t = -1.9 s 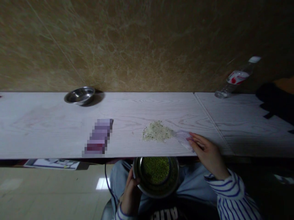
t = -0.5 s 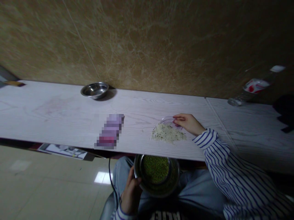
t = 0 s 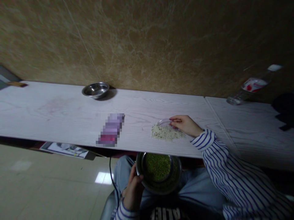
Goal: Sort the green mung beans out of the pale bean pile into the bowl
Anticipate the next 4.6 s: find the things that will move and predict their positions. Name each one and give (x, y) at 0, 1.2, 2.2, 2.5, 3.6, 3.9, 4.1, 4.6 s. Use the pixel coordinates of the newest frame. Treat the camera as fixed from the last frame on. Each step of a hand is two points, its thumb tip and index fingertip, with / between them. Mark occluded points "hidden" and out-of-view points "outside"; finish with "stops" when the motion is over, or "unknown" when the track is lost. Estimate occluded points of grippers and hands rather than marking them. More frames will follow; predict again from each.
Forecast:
clear semicircular plastic scraper: (165, 125) (161, 129) (163, 133) (164, 134) (171, 145) (166, 147) stops
right hand: (170, 124)/(167, 121) (166, 130)/(162, 126) (169, 133)/(163, 129) (170, 134)/(164, 130) (179, 144)/(173, 140) (175, 147)/(169, 142) stops

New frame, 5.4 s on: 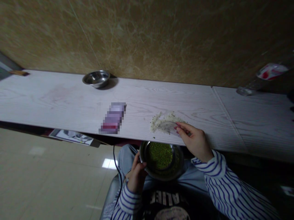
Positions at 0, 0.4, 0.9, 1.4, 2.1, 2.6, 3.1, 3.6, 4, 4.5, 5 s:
clear semicircular plastic scraper: (169, 127) (167, 127) (170, 131) (167, 137) (166, 133) (164, 133) (164, 134) (162, 136) (161, 136) (167, 128) (174, 122)
right hand: (177, 128)/(173, 123) (176, 128)/(172, 123) (177, 132)/(173, 127) (177, 138)/(172, 133) (174, 134)/(170, 130) (173, 133)/(168, 129) (173, 135)/(169, 131) (171, 136)/(166, 132) (169, 136)/(165, 131) (175, 129)/(171, 124) (182, 124)/(179, 120)

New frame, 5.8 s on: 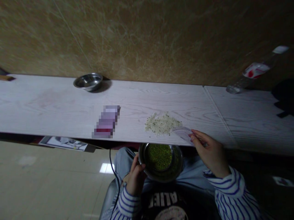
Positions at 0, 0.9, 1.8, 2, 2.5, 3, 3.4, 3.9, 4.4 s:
steel bowl of green mung beans: (160, 161) (162, 162) (160, 162) (160, 162) (158, 161) (151, 159) stops
clear semicircular plastic scraper: (183, 133) (174, 139) (174, 139) (170, 139) (163, 137) (165, 136) (163, 123) (159, 109) (148, 118)
left hand: (144, 163)/(143, 151) (145, 164)/(144, 153) (144, 165)/(142, 151) (143, 164)/(142, 152) (141, 164)/(140, 151) (135, 162)/(134, 150) (137, 163)/(136, 150) (134, 163)/(133, 150) (134, 163)/(133, 150)
right hand: (191, 136)/(189, 131) (184, 143)/(181, 138) (181, 142)/(179, 137) (179, 142)/(176, 137) (171, 139)/(168, 134) (172, 138)/(169, 134) (171, 126)/(168, 121) (163, 107)/(160, 105) (152, 113)/(148, 112)

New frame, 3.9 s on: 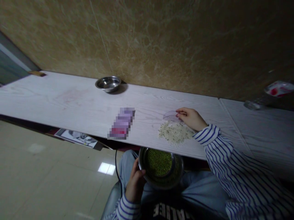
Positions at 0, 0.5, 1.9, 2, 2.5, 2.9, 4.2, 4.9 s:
clear semicircular plastic scraper: (172, 117) (161, 124) (173, 143) (172, 143) (175, 141) (171, 140) (167, 142) (168, 141)
right hand: (177, 115)/(173, 112) (166, 120)/(161, 119) (183, 143)/(177, 139) (181, 143)/(176, 139) (183, 142)/(179, 137) (180, 142)/(175, 137) (176, 143)/(171, 138) (177, 143)/(173, 138)

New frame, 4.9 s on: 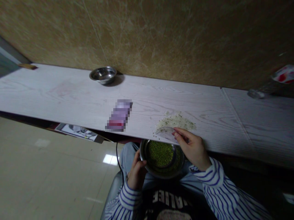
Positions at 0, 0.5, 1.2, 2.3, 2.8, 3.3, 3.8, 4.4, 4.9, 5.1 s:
steel bowl of green mung beans: (162, 158) (161, 158) (161, 158) (161, 158) (161, 158) (160, 157) (156, 156) (161, 158) stops
clear semicircular plastic scraper: (166, 133) (166, 132) (168, 130) (169, 129) (168, 134) (163, 132) (159, 137) (172, 131) (177, 126) (172, 130)
right hand: (176, 134)/(172, 129) (175, 132)/(171, 128) (176, 133)/(172, 128) (178, 133)/(174, 127) (178, 136)/(173, 132) (173, 133)/(168, 129) (169, 136)/(163, 132) (181, 133)/(176, 129) (186, 128)/(182, 124) (183, 130)/(177, 126)

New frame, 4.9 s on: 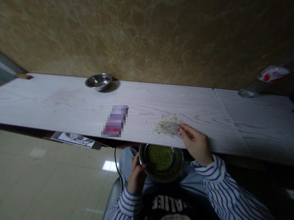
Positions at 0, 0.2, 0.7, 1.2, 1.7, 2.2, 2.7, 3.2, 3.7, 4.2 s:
clear semicircular plastic scraper: (172, 128) (168, 132) (171, 136) (170, 135) (171, 132) (170, 134) (171, 138) (169, 134) (167, 134) (165, 134)
right hand: (181, 130)/(177, 126) (177, 132)/(172, 128) (180, 137)/(176, 133) (178, 137)/(175, 132) (179, 134)/(175, 130) (180, 136)/(175, 132) (180, 139)/(176, 136) (178, 136)/(174, 132) (176, 135)/(171, 131) (174, 135)/(170, 131)

